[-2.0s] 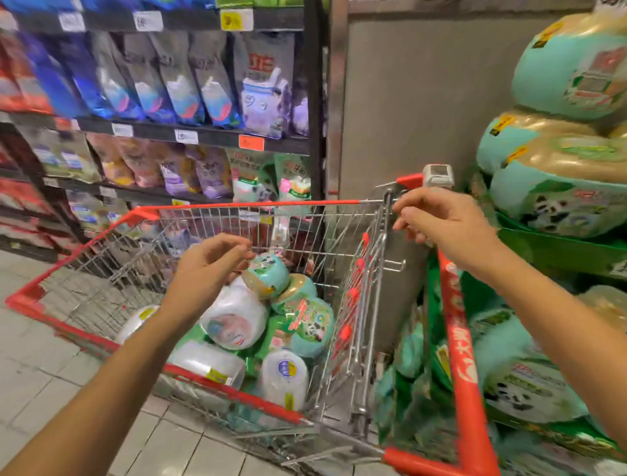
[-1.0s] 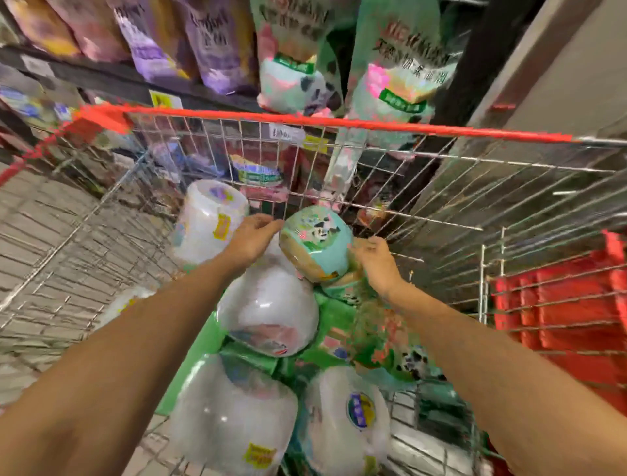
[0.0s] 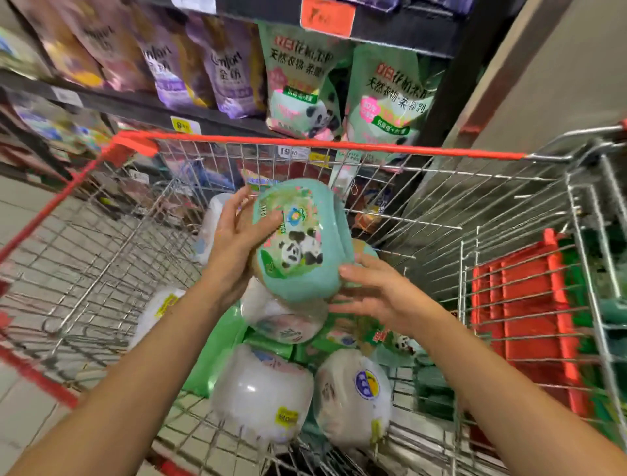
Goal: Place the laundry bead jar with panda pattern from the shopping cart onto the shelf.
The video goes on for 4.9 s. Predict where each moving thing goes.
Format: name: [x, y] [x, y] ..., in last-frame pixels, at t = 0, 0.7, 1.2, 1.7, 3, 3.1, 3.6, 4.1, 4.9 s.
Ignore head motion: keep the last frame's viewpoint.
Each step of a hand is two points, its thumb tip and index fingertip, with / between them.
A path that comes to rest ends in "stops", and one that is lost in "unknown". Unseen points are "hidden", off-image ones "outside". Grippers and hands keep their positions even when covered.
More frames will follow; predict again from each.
teal panda jar with gold lid: [301, 240] [305, 248] [293, 317] [375, 342] hidden hidden hidden hidden outside
left hand: [288, 225]/[268, 199] [276, 314]/[221, 220] [243, 359]/[237, 246] [346, 396]/[328, 258] unknown
right hand: [333, 278]/[326, 261] [331, 324]/[311, 250] [362, 328]/[379, 178] [507, 365]/[496, 266] unknown

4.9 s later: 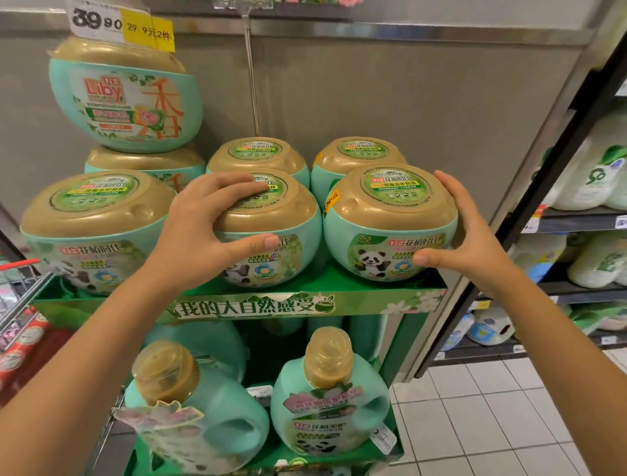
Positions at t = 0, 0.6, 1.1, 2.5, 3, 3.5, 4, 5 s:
teal panda jar with gold lid: [390, 224] [375, 226] stops
teal panda jar with leaf-shaped promo tag: [13, 431] [13, 431] [13, 431] [13, 431] [13, 431] [13, 431] [9, 428] outside
left hand: [276, 236]/[268, 184] [192, 237]/[196, 221] outside unknown
right hand: [414, 259]/[430, 180] [377, 277]/[395, 250] outside outside outside outside [18, 388]/[33, 390] outside

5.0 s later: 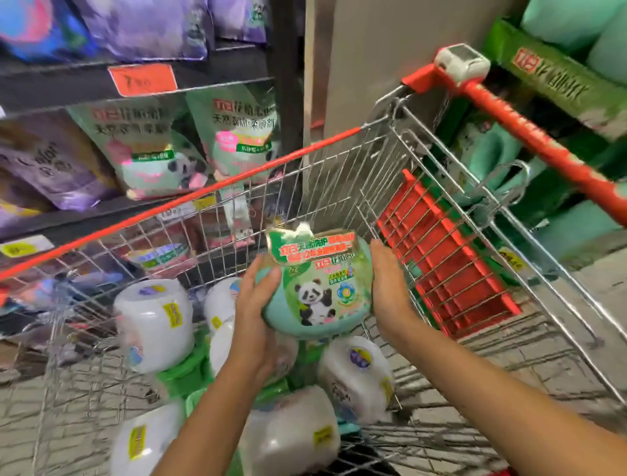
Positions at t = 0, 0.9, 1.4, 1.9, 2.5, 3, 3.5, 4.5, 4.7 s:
teal panda jar with leaf-shaped promo tag: [317, 286] outside outside outside outside outside outside stops
left hand: [281, 269]/[283, 252] outside unknown
right hand: [371, 244]/[354, 263] outside unknown

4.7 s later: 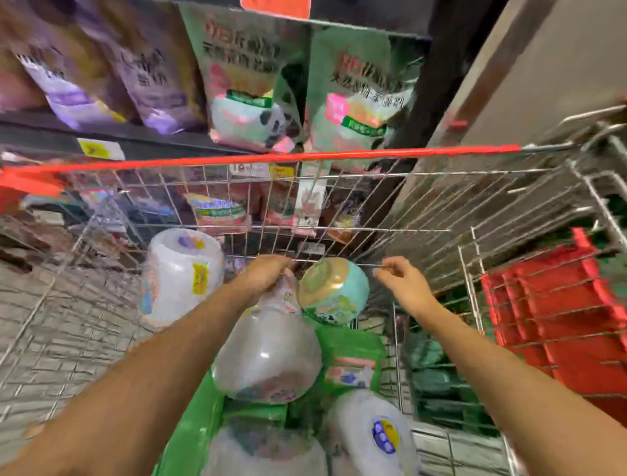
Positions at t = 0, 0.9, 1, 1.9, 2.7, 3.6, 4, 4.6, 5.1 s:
teal panda jar with gold lid: [333, 291] [353, 278] [361, 265] outside hidden hidden hidden hidden hidden
left hand: [290, 265]/[294, 272] [329, 250]/[328, 250] [325, 248]/[320, 231] unknown
right hand: [373, 271]/[379, 266] [373, 258]/[373, 260] [389, 246]/[379, 249] outside unknown

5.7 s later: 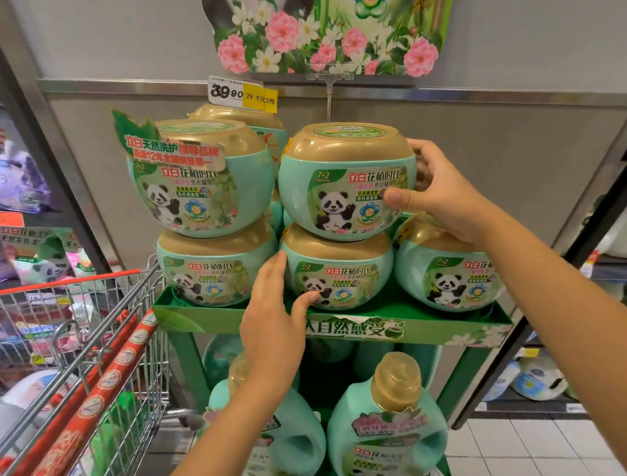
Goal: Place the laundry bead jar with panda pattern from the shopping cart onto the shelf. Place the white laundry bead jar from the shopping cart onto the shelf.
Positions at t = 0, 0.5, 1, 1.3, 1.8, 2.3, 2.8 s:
teal panda jar with gold lid: [347, 182] [346, 181] [328, 194] hidden hidden hidden hidden
left hand: [312, 291]/[280, 252] [308, 292]/[281, 253] [160, 369]/[163, 344] outside outside unknown
right hand: [383, 198]/[388, 147] [372, 202]/[392, 144] [283, 279]/[277, 259] [50, 468]/[41, 454] outside/[4, 454] unknown

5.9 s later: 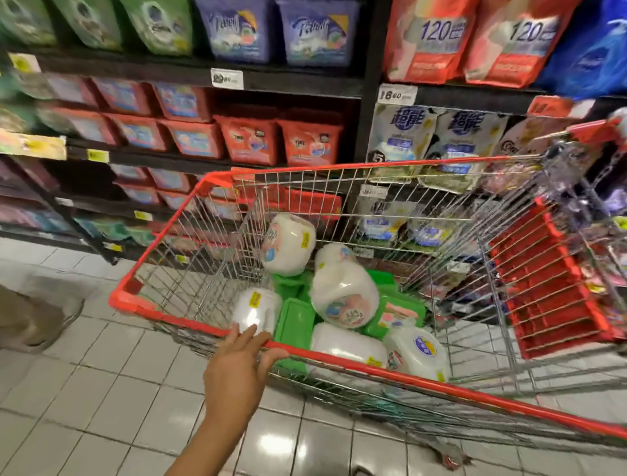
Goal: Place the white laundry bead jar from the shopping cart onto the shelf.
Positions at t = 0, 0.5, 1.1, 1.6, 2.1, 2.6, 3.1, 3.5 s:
white Fresh HY jar with pink label: [345, 293] [345, 293] [345, 293] [334, 282] [321, 258] [297, 195] [279, 201] [252, 197]

